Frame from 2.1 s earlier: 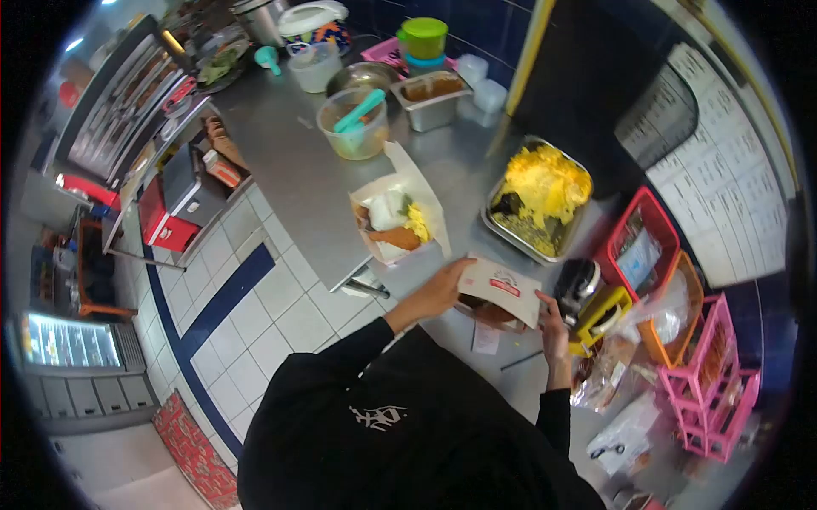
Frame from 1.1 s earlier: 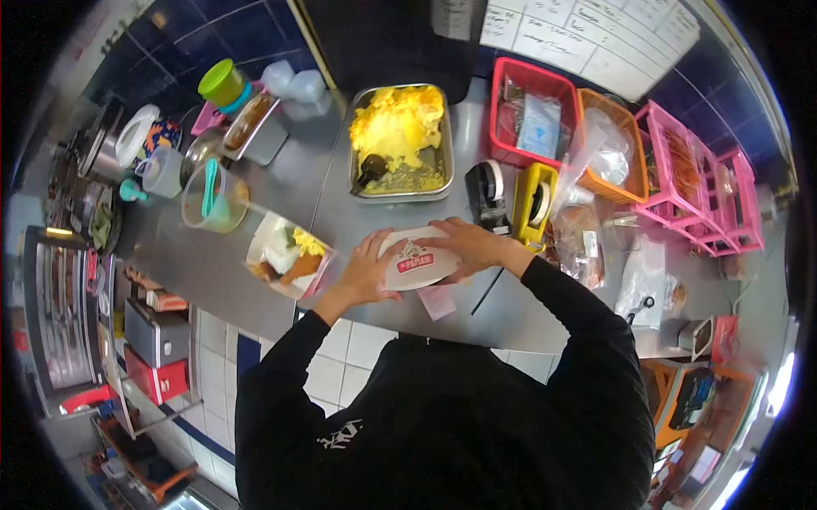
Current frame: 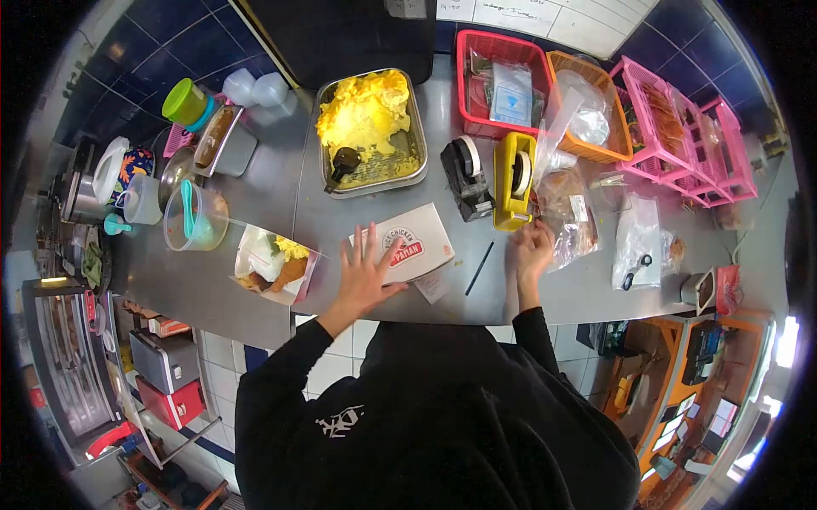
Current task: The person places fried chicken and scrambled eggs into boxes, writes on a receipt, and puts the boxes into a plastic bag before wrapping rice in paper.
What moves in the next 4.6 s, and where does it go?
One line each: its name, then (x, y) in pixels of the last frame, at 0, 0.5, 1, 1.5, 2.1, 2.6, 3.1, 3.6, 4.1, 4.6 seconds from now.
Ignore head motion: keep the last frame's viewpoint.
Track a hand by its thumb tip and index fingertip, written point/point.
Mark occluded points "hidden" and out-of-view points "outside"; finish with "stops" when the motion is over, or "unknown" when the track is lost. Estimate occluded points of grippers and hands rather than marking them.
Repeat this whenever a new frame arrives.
small paper receipt: (433, 284) (426, 281) (419, 279) (434, 270) (428, 252) (412, 255) (405, 251) stops
left hand: (402, 286)/(398, 238) (405, 273)/(399, 239) (394, 267)/(393, 239) (385, 250)/(386, 229) (411, 265)/(409, 243) (405, 262)/(394, 233) (402, 263)/(388, 230) (249, 246)/(234, 228) (228, 220)/(230, 223) (225, 276)/(226, 250)
right hand: (527, 230)/(524, 235) (422, 266)/(418, 247) (428, 273)/(452, 258) (449, 267)/(464, 250) (433, 250)/(455, 239) (533, 225)/(526, 224) (427, 243)/(429, 229) (319, 267)/(313, 226) (286, 235)/(291, 226) (288, 275)/(288, 253)

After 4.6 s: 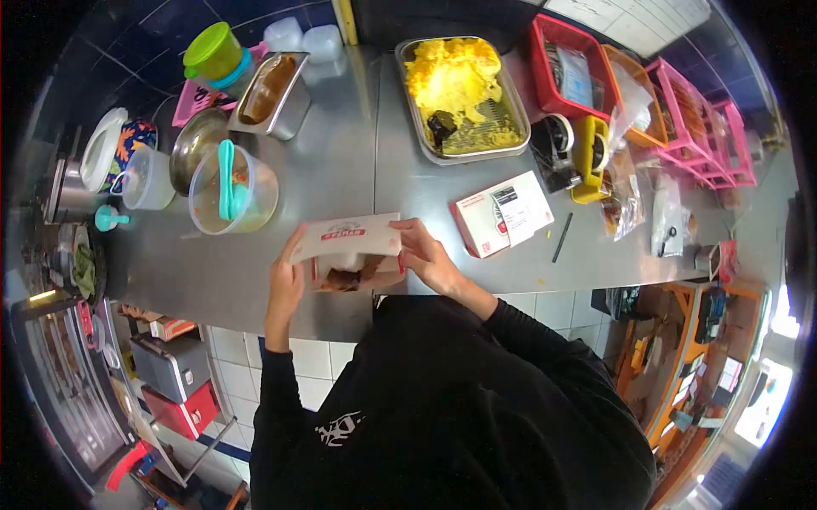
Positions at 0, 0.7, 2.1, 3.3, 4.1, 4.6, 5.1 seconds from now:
white and red chicken meal box: (349, 252) (351, 255) (376, 244) (513, 206) stops
left hand: (298, 261)/(302, 226) (333, 279)/(317, 251) (377, 283)/(363, 233) (528, 243)/(546, 227) (670, 227)/(679, 212) (665, 223)/(664, 210) (661, 223)/(662, 209)
right hand: (400, 251)/(395, 225) (375, 281)/(362, 240) (605, 180)/(603, 185) (570, 243)/(573, 213) (665, 212)/(667, 209) (661, 210)/(664, 204) (665, 204)/(667, 203)

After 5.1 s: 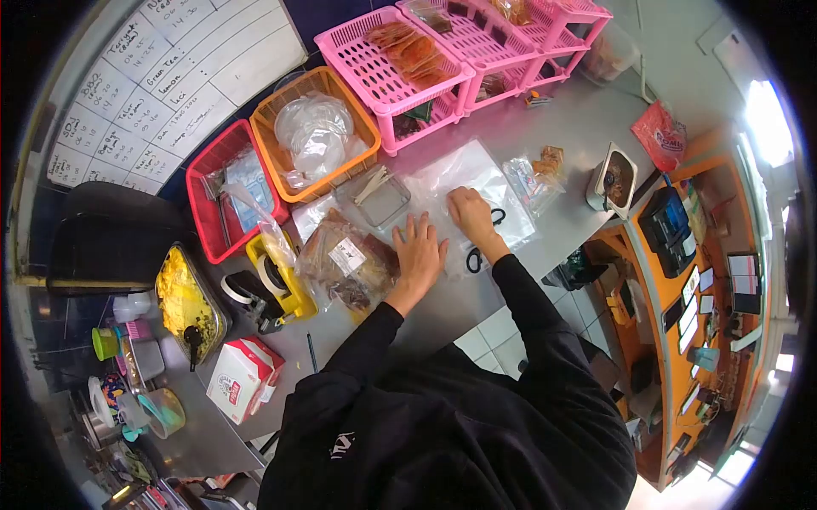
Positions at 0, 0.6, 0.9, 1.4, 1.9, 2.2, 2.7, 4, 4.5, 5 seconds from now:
white and red chicken meal box: (239, 381) (239, 381) (239, 381) (239, 381) (239, 381) (239, 381) (239, 381) (239, 381) (239, 381) (168, 394)
clear plastic carrier bag: (466, 204) (463, 201) (461, 205) (402, 375) (364, 342) (364, 379) (347, 437) (364, 439) (281, 466) (235, 457)
left hand: (443, 244)/(431, 225) (451, 245)/(450, 215) (456, 242)/(454, 215) (455, 251)/(452, 223) (278, 380)/(300, 329) (284, 359)/(290, 345) (309, 420)/(306, 423) (315, 442)/(315, 434) (270, 502)/(258, 491) (225, 478)/(197, 459)
right hand: (448, 203)/(451, 199) (454, 201)/(456, 197) (436, 226)/(436, 220) (571, 243)/(567, 249) (523, 273)/(517, 276) (482, 337)/(490, 327) (392, 453)/(384, 456) (437, 440)/(409, 431) (286, 426)/(263, 402) (180, 417)/(138, 406)

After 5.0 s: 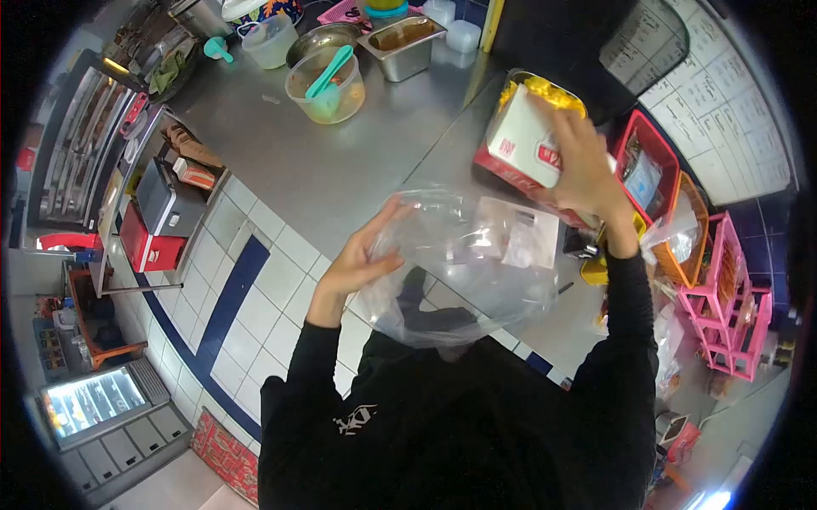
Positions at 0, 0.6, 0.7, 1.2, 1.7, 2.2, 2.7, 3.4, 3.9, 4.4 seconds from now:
white and red chicken meal box: (516, 235) (516, 235) (516, 235) (519, 238) (348, 196) (437, 191) (552, 219) stops
white and red chicken meal box: (539, 150) (398, 198) (402, 197) (402, 177) (402, 177) hidden hidden hidden hidden hidden
small paper receipt: (522, 242) (522, 242) (522, 242) (497, 228) (467, 212) (431, 194) (515, 214) stops
clear plastic carrier bag: (453, 268) (394, 196) (397, 187) (397, 196) (423, 188) (442, 184) (577, 200) stops
crumpled clear bag of plastic supplies: (677, 232) (677, 232) (677, 232) (677, 232) (677, 232) (677, 232) (676, 226) (666, 237) (655, 221) (688, 246)
left hand: (402, 261)/(402, 196) (333, 193)/(340, 144) (334, 178)/(338, 127) (333, 196)/(338, 130) (344, 200)/(342, 132) (317, 147)/(368, 125) (611, 171)/(632, 121) (682, 246)/(688, 238) (680, 240)/(683, 242) (718, 241)/(716, 228)
right hand: (541, 188)/(541, 101) (411, 222)/(374, 184) (413, 215)/(378, 185) (515, 258)/(488, 194) (377, 211)/(334, 137) (516, 203)/(528, 172) (707, 236)/(715, 235) (715, 274)/(720, 271) (693, 232)/(696, 234) (750, 256)/(748, 252)

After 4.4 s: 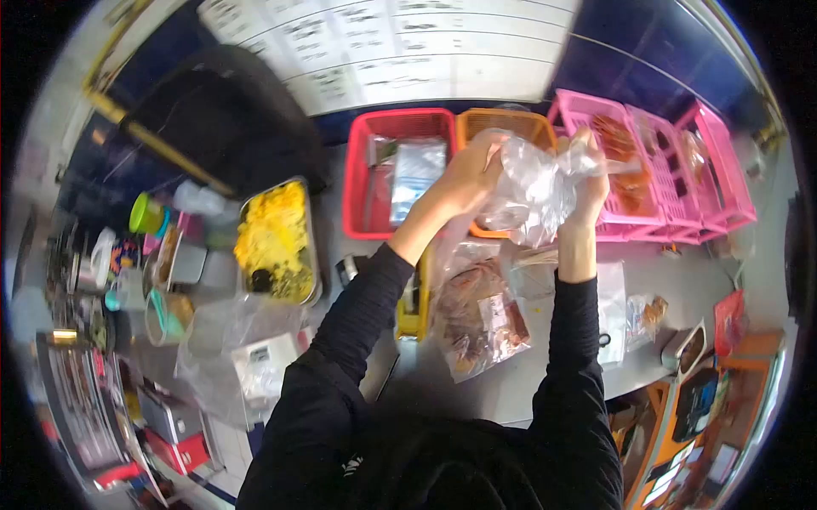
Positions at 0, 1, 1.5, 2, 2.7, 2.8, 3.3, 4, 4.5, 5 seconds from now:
white and red chicken meal box: (269, 367) (263, 385) (223, 402) (267, 422) (290, 372) (286, 378) (316, 377) stops
small paper receipt: (259, 372) (235, 393) (221, 404) (254, 388) (290, 368) (283, 372) (292, 380) (305, 391) stops
clear plastic carrier bag: (243, 360) (250, 377) (220, 409) (258, 416) (285, 381) (279, 384) (317, 374) (300, 386) (298, 394) (290, 385)
crumpled clear bag of plastic supplies: (531, 186) (503, 181) stops
thin bag tie: hidden hidden hidden hidden hidden hidden hidden (550, 271) (285, 386) (280, 395)
left hand: (519, 177)/(516, 154) (168, 411)/(155, 402) (155, 415)/(142, 407) (283, 447)/(233, 403) (286, 379)/(274, 366) (280, 384)/(271, 369) (298, 375)/(285, 364) (286, 397)/(285, 390) (282, 401)/(280, 394) (274, 391)/(279, 384)
right hand: (586, 146)/(578, 144) (230, 382)/(230, 380) (292, 460)/(264, 442) (208, 436)/(178, 429) (304, 424)/(286, 391) (305, 414)/(285, 380) (534, 265)/(542, 265) (555, 282)/(557, 278) (290, 385)/(285, 383) (291, 400)/(286, 398)

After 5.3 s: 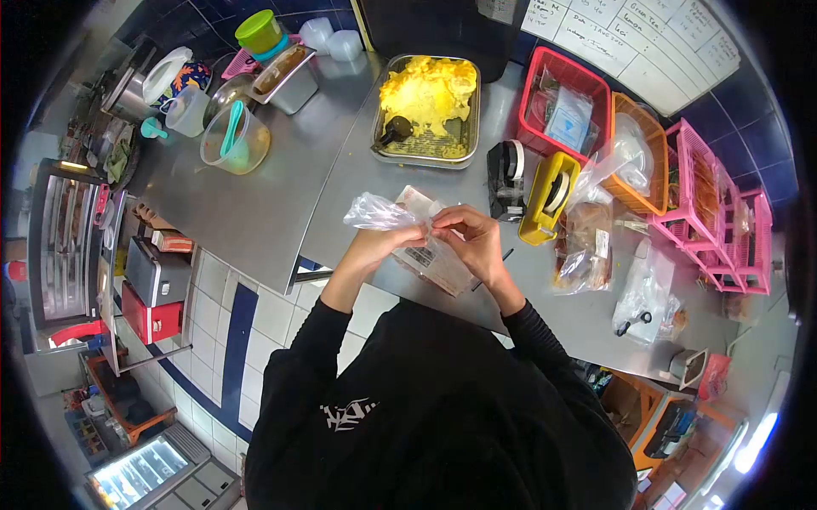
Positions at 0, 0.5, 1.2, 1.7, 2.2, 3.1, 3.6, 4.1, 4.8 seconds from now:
white and red chicken meal box: (433, 242) (433, 242) (433, 242) (487, 277) (747, 363) (721, 365) (722, 375) (722, 375) hidden
small paper receipt: (420, 256) (420, 256) (420, 256) (490, 274) hidden hidden hidden hidden hidden
clear plastic carrier bag: (416, 236) (420, 228) (438, 240) (502, 292) (745, 390) (719, 370) (721, 376) (721, 376) hidden
left hand: (420, 229)/(420, 219) (411, 223)/(418, 219) (443, 236)/(435, 230) (502, 252)/(493, 237) unknown
right hand: (436, 232)/(434, 225) (441, 256)/(428, 244) (449, 235)/(454, 234) (591, 347)/(586, 346) (626, 508)/(626, 505) (667, 494)/(668, 490) (668, 491)/(667, 491) (669, 490)/(667, 489) outside

